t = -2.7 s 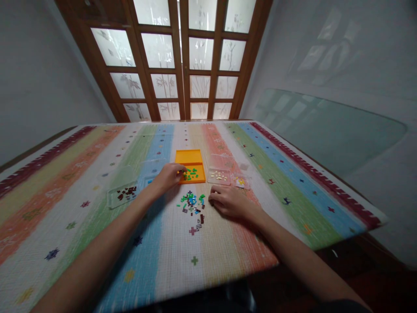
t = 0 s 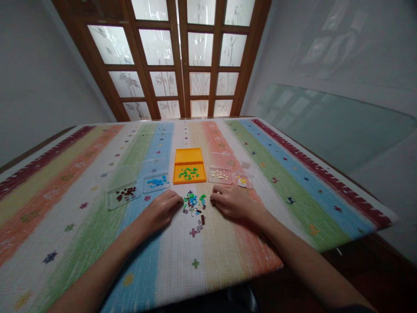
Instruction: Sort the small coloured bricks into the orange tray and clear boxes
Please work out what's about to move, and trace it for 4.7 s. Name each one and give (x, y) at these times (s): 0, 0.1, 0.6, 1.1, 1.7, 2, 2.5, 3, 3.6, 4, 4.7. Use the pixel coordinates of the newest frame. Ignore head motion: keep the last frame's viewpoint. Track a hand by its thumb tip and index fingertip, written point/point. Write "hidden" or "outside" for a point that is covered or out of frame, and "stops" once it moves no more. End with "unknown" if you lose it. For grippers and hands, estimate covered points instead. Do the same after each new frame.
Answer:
left hand: (179, 203)/(184, 207) (179, 202)/(183, 205) (179, 203)/(182, 205) (191, 203)/(195, 202) (191, 207)/(199, 207) (192, 206)/(197, 207) (197, 203)/(197, 208) (195, 200)/(195, 204) (203, 205)/(205, 207) (196, 206)/(203, 212) (203, 203)/(204, 212)
right hand: (216, 201)/(215, 205) (216, 201)/(215, 205) (216, 201)/(215, 205) (215, 201)/(215, 205) (210, 204)/(206, 207) (208, 205)/(203, 207) (206, 204)/(204, 208) (207, 204)/(208, 209) (216, 196)/(210, 197) (218, 192)/(213, 194) (219, 192)/(214, 194)

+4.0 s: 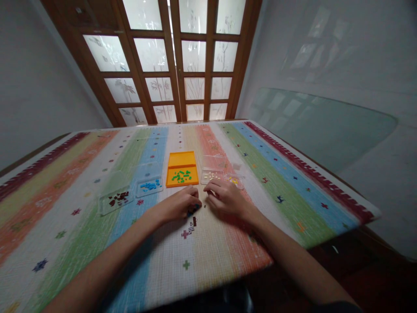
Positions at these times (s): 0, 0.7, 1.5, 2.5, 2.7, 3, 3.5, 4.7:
small blue bricks: hidden (198, 207) (153, 178) (149, 184) hidden hidden hidden hidden
left hand: (188, 208)/(195, 214) (196, 205)/(196, 214) (151, 180)/(155, 180) (147, 180)/(152, 180) (164, 200)/(167, 196) (192, 240)/(193, 232) (190, 230)/(197, 230) (193, 227)/(198, 230)

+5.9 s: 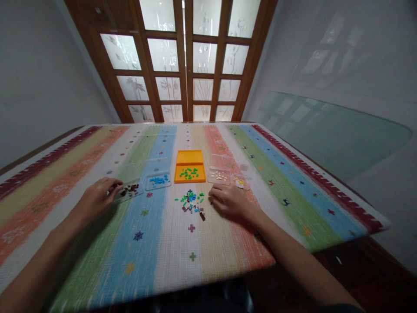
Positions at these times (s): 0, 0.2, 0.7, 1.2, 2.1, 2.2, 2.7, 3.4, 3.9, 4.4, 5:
small green bricks: hidden hidden hidden (182, 200) (183, 198) (183, 198) (183, 199) (185, 199) (186, 200) (182, 181) (188, 168)
left hand: (122, 187)/(123, 188) (119, 189)/(123, 186) (117, 187)/(121, 184) (147, 186)/(152, 180) (181, 199)/(183, 204) (180, 199)/(183, 204) (180, 199)/(182, 204) (182, 201)/(186, 207) (182, 201)/(186, 207) (182, 183)/(182, 184) (188, 168)/(189, 169)

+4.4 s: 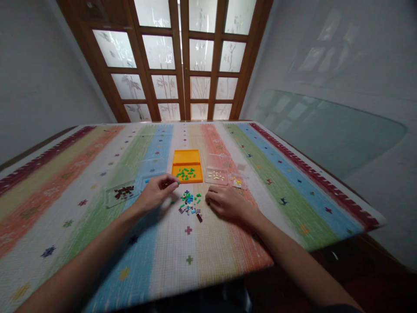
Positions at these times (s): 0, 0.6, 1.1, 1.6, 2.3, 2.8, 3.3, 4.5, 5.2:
small green bricks: (178, 183) (185, 169) (185, 168) (184, 169) (183, 169) (183, 170) (182, 171) hidden hidden
left hand: (178, 184)/(178, 185) (185, 169)/(185, 170) (184, 169)/(185, 170) (184, 169)/(184, 171) (183, 169)/(183, 171) (181, 169)/(183, 171) (181, 169)/(181, 173) (175, 182)/(178, 184) (177, 206)/(184, 202)

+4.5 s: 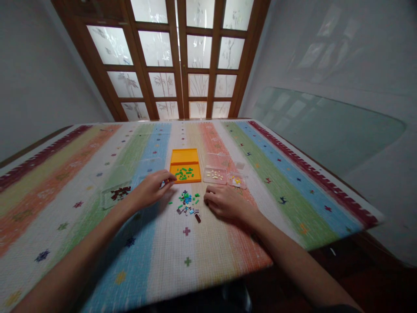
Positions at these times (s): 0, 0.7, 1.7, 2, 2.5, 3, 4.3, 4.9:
left hand: (173, 182)/(176, 184) (175, 206)/(182, 202) (185, 209)/(187, 211) (186, 209)/(188, 211) (184, 207)/(185, 210) (188, 198)/(188, 204) (190, 197)/(190, 200) (189, 195)/(190, 202)

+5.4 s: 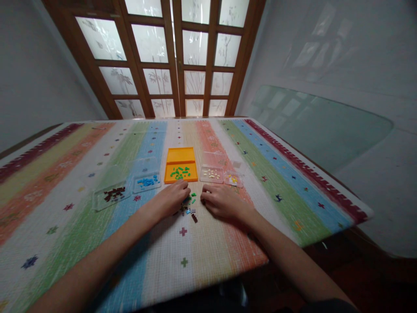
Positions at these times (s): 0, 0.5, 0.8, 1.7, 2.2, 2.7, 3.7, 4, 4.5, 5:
small blue bricks: (188, 195) (171, 187) (145, 176) (147, 178) hidden hidden hidden hidden hidden hidden
left hand: (181, 194)/(185, 201) (169, 188)/(171, 191) (145, 177)/(148, 178) (149, 182)/(153, 177) (168, 200)/(176, 197) (176, 201)/(178, 200) (177, 201)/(180, 203) stops

